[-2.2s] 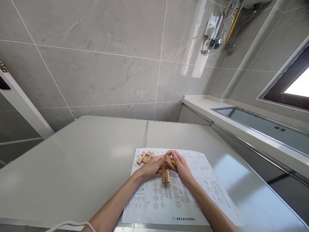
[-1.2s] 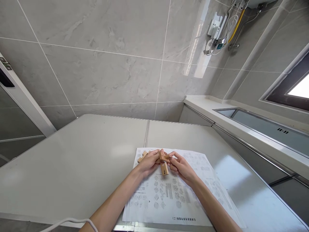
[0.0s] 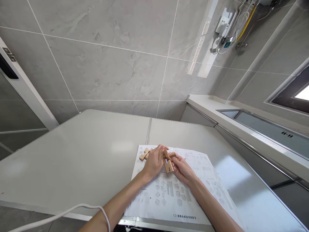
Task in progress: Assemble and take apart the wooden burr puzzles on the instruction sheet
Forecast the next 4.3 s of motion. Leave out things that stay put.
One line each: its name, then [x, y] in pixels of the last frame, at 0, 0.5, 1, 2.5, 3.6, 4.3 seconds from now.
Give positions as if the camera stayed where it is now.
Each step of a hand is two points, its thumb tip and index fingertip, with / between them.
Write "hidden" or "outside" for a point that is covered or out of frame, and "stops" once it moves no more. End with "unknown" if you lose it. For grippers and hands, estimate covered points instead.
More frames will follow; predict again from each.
flat-slat wooden cross puzzle: [168, 160] [171, 158] [172, 156] hidden [202, 152] [202, 152]
small chunky wooden burr puzzle: [145, 155] [145, 155] [145, 155] hidden [155, 158] [162, 160]
left hand: [164, 146]/[171, 153] [168, 147]/[171, 147] [181, 171]/[177, 144] [159, 152]/[156, 143] [150, 145]/[151, 151] [161, 172]/[161, 154]

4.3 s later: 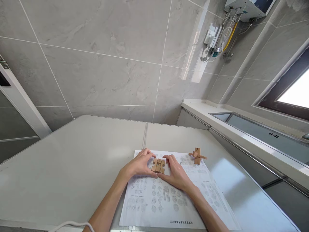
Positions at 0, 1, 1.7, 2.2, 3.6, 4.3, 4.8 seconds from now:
small chunky wooden burr puzzle: [158, 166] [156, 163] [158, 162] [163, 156] [166, 155] [164, 159] [163, 159]
left hand: [158, 178]/[157, 160] [153, 163]/[149, 159] [155, 162]/[155, 163] [162, 159]/[157, 161] [166, 161]/[163, 161] [168, 171]/[167, 155] [168, 171]/[165, 156]
right hand: [159, 174]/[161, 160] [165, 167]/[163, 164] [166, 164]/[164, 162] [166, 159]/[169, 158] [168, 159]/[168, 153] [167, 162]/[164, 155] [167, 161]/[163, 157]

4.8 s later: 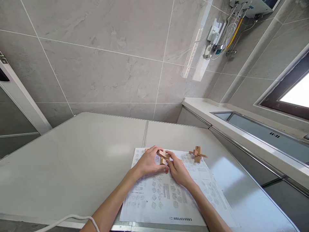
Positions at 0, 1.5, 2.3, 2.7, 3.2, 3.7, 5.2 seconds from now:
small chunky wooden burr puzzle: [163, 157] [162, 154] [157, 149] [156, 147] [162, 150] [166, 155] [164, 158]
short notched wooden block: hidden hidden [159, 162] [163, 162] [169, 156] [170, 159] hidden
left hand: [168, 168]/[165, 154] [166, 163]/[163, 150] [163, 152]/[160, 150] [163, 152]/[156, 142] [166, 160]/[162, 144] [170, 164]/[167, 149] [169, 166]/[166, 155]
right hand: [167, 159]/[163, 154] [167, 159]/[167, 150] [160, 168]/[160, 159] [163, 162]/[162, 160] [173, 154]/[169, 152] [173, 156]/[174, 162] [167, 162]/[161, 157]

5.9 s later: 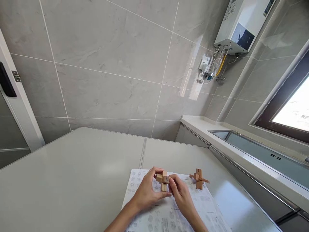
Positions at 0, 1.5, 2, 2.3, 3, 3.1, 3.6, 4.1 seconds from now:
small chunky wooden burr puzzle: [163, 180] [185, 172] [188, 172] stops
left hand: [171, 196]/[165, 175] [160, 175]/[158, 172] [148, 167]/[140, 173] [146, 170]/[135, 173] [132, 168]/[122, 168] [132, 169]/[122, 168] [132, 170]/[124, 168] [133, 171]/[126, 169]
right hand: [170, 178]/[167, 186] [184, 170]/[183, 176] [182, 170]/[181, 177] [168, 173]/[174, 183] [167, 184]/[175, 189] [167, 185]/[175, 190] [167, 184]/[174, 192] [172, 190]/[176, 193]

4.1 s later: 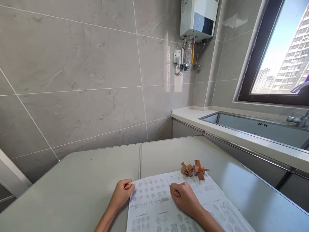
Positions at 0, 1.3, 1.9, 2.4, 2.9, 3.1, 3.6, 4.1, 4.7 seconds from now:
flat-slat wooden cross puzzle: [200, 169] [200, 169] [200, 169] [200, 169] [201, 169] [200, 168] [185, 163] [156, 191] [158, 194]
left hand: [132, 187]/[124, 188] [133, 188]/[125, 188] [134, 187]/[125, 188] [134, 187]/[125, 188] [134, 188]/[125, 188] [134, 188]/[125, 189] [143, 186]/[133, 194] [163, 207]/[159, 177] [167, 213]/[159, 182]
right hand: [176, 194]/[180, 195] [175, 197]/[178, 199] [174, 196]/[179, 199] [185, 171]/[187, 168] [191, 168]/[193, 164] [192, 167]/[192, 165] [182, 172]/[178, 174] [167, 201]/[163, 209] [165, 194]/[162, 195]

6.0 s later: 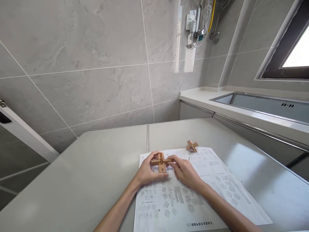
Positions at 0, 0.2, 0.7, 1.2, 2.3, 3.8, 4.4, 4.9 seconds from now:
flat-slat wooden cross puzzle: [161, 162] [162, 161] [162, 162] [162, 164] [160, 161] [155, 151] [156, 151] [162, 155]
flat notched wooden slat: hidden hidden hidden hidden hidden [164, 161] [164, 168] [165, 170]
left hand: [169, 177]/[164, 154] [169, 175]/[163, 154] [170, 176]/[162, 152] [172, 178]/[164, 153] [160, 160]/[161, 151] [155, 153]/[154, 154] [156, 153]/[155, 155] [160, 158]/[160, 159]
right hand: [171, 161]/[165, 162] [171, 161]/[166, 161] [170, 162]/[166, 164] [170, 168]/[170, 172] [166, 167]/[164, 167] [170, 161]/[169, 159] [168, 166]/[167, 165] [167, 161]/[167, 170]

